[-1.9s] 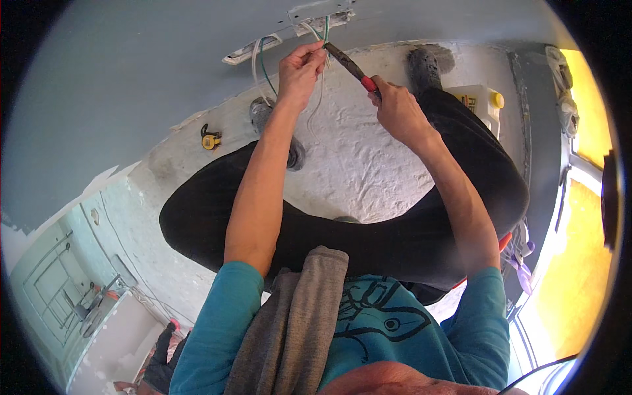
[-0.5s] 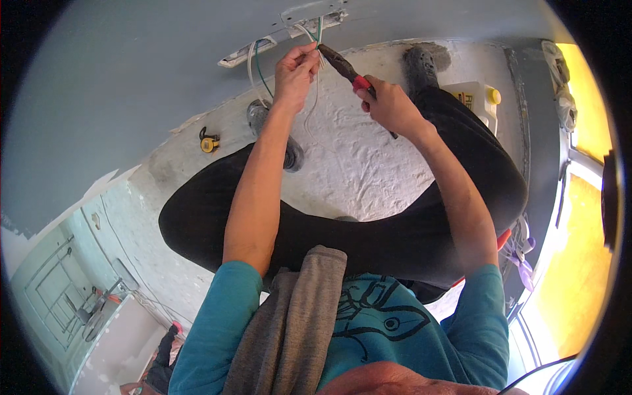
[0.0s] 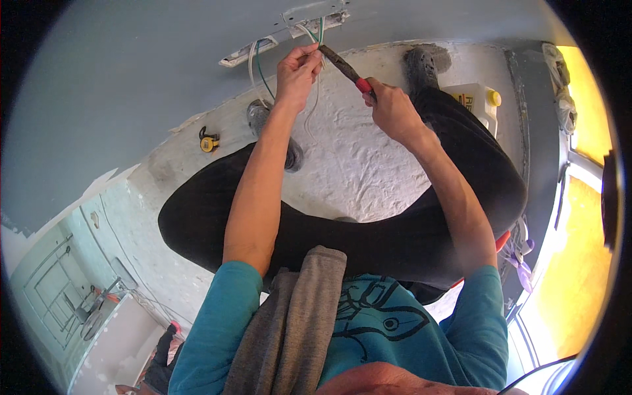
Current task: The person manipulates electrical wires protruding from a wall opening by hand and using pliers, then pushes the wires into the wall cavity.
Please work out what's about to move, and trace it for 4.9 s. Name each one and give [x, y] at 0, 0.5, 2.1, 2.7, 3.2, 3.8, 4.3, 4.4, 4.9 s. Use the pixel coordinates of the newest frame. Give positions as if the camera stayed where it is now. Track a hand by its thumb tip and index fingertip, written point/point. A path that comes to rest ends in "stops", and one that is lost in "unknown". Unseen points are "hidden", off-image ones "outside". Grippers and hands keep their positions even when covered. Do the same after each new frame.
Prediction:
red and black pliers: [357, 79] [356, 79] [369, 70] [353, 79] [351, 78] [348, 83] [356, 85] [361, 81] [364, 71]
left hand: [321, 52]/[321, 46] [322, 53]/[322, 46] [341, 53]/[314, 70] [315, 51]/[315, 43] [316, 52]/[314, 43] [316, 53]/[317, 42] [324, 53]/[325, 48] [327, 52]/[324, 50] [346, 54]/[317, 68]
right hand: [371, 94]/[371, 90] [367, 93]/[369, 89] [380, 92]/[382, 82] [359, 91]/[364, 91] [357, 90]/[360, 88] [343, 91]/[343, 106] [353, 92]/[352, 105] [357, 90]/[359, 101] [367, 80]/[374, 80]

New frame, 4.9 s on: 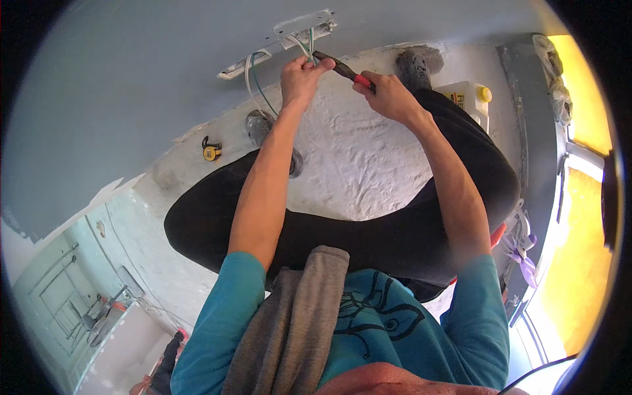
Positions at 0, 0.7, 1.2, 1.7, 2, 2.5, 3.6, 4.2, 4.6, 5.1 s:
red and black pliers: [354, 77] [349, 80] [355, 67] [369, 54] [376, 59] [352, 68] [342, 68] stops
green and white electrical wires: [309, 52] [308, 42] [332, 36] [329, 36] [328, 37] [325, 37] [318, 54] [313, 50] stops
left hand: [337, 62]/[310, 77] [325, 51]/[319, 58] [337, 42]/[320, 36] [359, 34]/[352, 25] [357, 43]/[354, 35] [337, 47]/[327, 49] [319, 49]/[320, 55] [317, 55]/[313, 62] [307, 57]/[306, 61] [309, 56]/[310, 57]
right hand: [358, 86]/[364, 85] [351, 92]/[354, 97] [342, 76]/[347, 66] [353, 69]/[361, 62] [364, 74]/[363, 68] [332, 82]/[340, 73] [328, 84]/[336, 74] [326, 82]/[333, 78] [320, 82]/[327, 78] [325, 82]/[331, 78]

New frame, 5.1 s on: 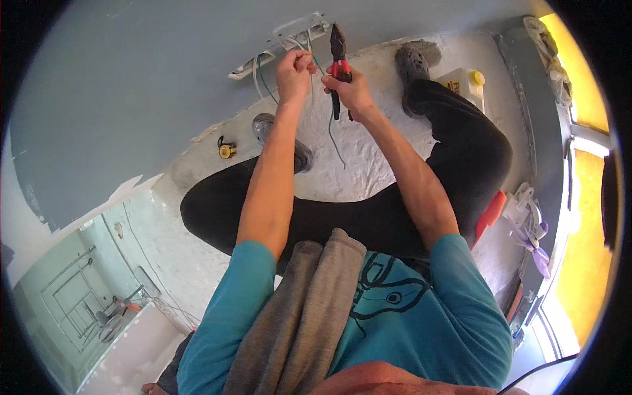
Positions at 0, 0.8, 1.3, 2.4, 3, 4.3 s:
red and black pliers: [340, 64] [345, 69] [347, 70] [372, 55] [341, 39] [344, 39]
green and white electrical wires: [309, 49] [314, 46] [312, 49] [311, 49] [322, 48] [328, 49]
left hand: [310, 55]/[311, 56] [319, 57]/[316, 55] [316, 57]/[315, 59] [320, 61]/[318, 56] [340, 59]/[340, 62] [344, 59]/[343, 61]
right hand: [325, 77]/[331, 73] [332, 72]/[333, 75] [335, 79]/[334, 81] [386, 63]/[388, 56] [364, 34]/[329, 16] [363, 41]/[355, 29]

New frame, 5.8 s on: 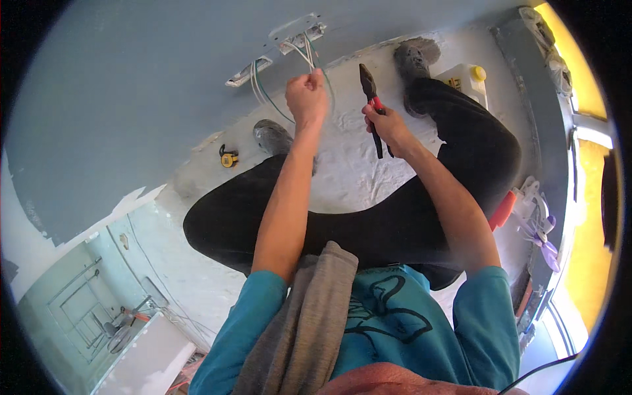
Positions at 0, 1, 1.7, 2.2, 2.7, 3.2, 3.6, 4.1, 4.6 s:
red and black pliers: [373, 101] [368, 101] [361, 106] [376, 106] hidden hidden hidden hidden [437, 305]
green and white electrical wires: [310, 59] [301, 53] [299, 55] [298, 57] [298, 54] [297, 57] [302, 58] [304, 57] [307, 55]
left hand: [323, 74]/[317, 81] [303, 52]/[303, 52] [298, 53]/[299, 54] [297, 54]/[297, 55] [295, 64]/[296, 60] [296, 68]/[299, 65] [303, 68]/[305, 65] [311, 63]/[312, 65] [298, 49]/[309, 56]
right hand: [366, 106]/[365, 116] [357, 110]/[362, 119] [350, 116]/[356, 122] [374, 123]/[375, 130] [404, 303]/[403, 305] [397, 296]/[394, 299] [402, 297]/[398, 300] [408, 299]/[403, 302] [431, 305]/[424, 306]

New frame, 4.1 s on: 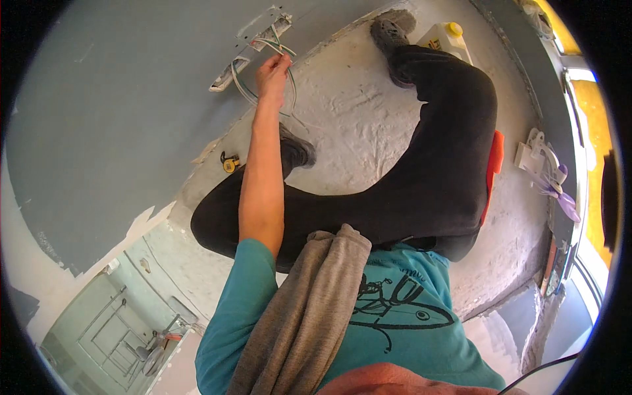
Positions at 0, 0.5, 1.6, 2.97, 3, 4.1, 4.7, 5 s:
red and black pliers: hidden [462, 277] [309, 60] [327, 49] [328, 49] [318, 88] [311, 70] [310, 64]
green and white electrical wires: [280, 50] [283, 48] [279, 52] [290, 44] [291, 43] [285, 40] stops
left hand: [288, 54]/[290, 56] [273, 44]/[285, 48] [276, 48]/[279, 50] [282, 50]/[281, 41] [282, 50]/[281, 42] [290, 38]/[292, 35] stops
right hand: [432, 275]/[427, 279] [456, 277]/[450, 280] [287, 71]/[297, 66] [315, 63]/[323, 56] [316, 63]/[323, 56] [314, 95]/[315, 98] [307, 83]/[312, 75] [305, 75]/[311, 65]

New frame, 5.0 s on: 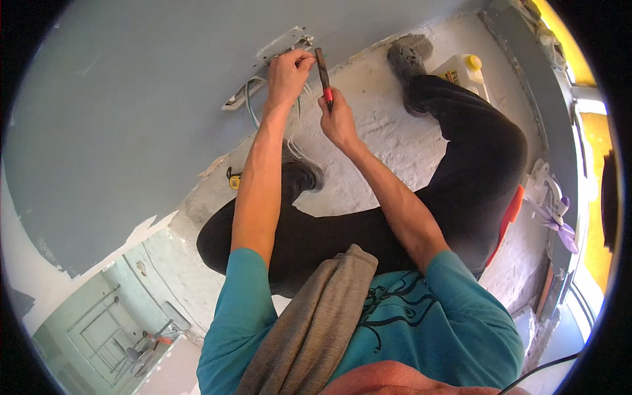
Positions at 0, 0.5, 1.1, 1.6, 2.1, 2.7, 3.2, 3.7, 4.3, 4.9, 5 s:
red and black pliers: [327, 89] [324, 85] [323, 84] [323, 85] [316, 97] [326, 71] [322, 95] [328, 81] [329, 82] [319, 90] [320, 91]
left hand: [314, 59]/[312, 58] [313, 61]/[311, 60] [312, 62]/[311, 61] [310, 65]/[308, 62] [313, 71]/[310, 71] [307, 58]/[307, 61] [312, 74]/[310, 72] [310, 65]/[310, 63] [326, 75]/[315, 66] [311, 74]/[301, 78] [313, 75]/[301, 78]
right hand: [321, 101]/[328, 90] [320, 96]/[326, 85] [321, 97]/[327, 83] [320, 98]/[326, 93] [304, 87]/[306, 99] [326, 76]/[326, 63] [312, 89]/[314, 101] [328, 90]/[332, 85] [327, 92]/[331, 89] [312, 99]/[314, 97] [311, 99]/[313, 97]

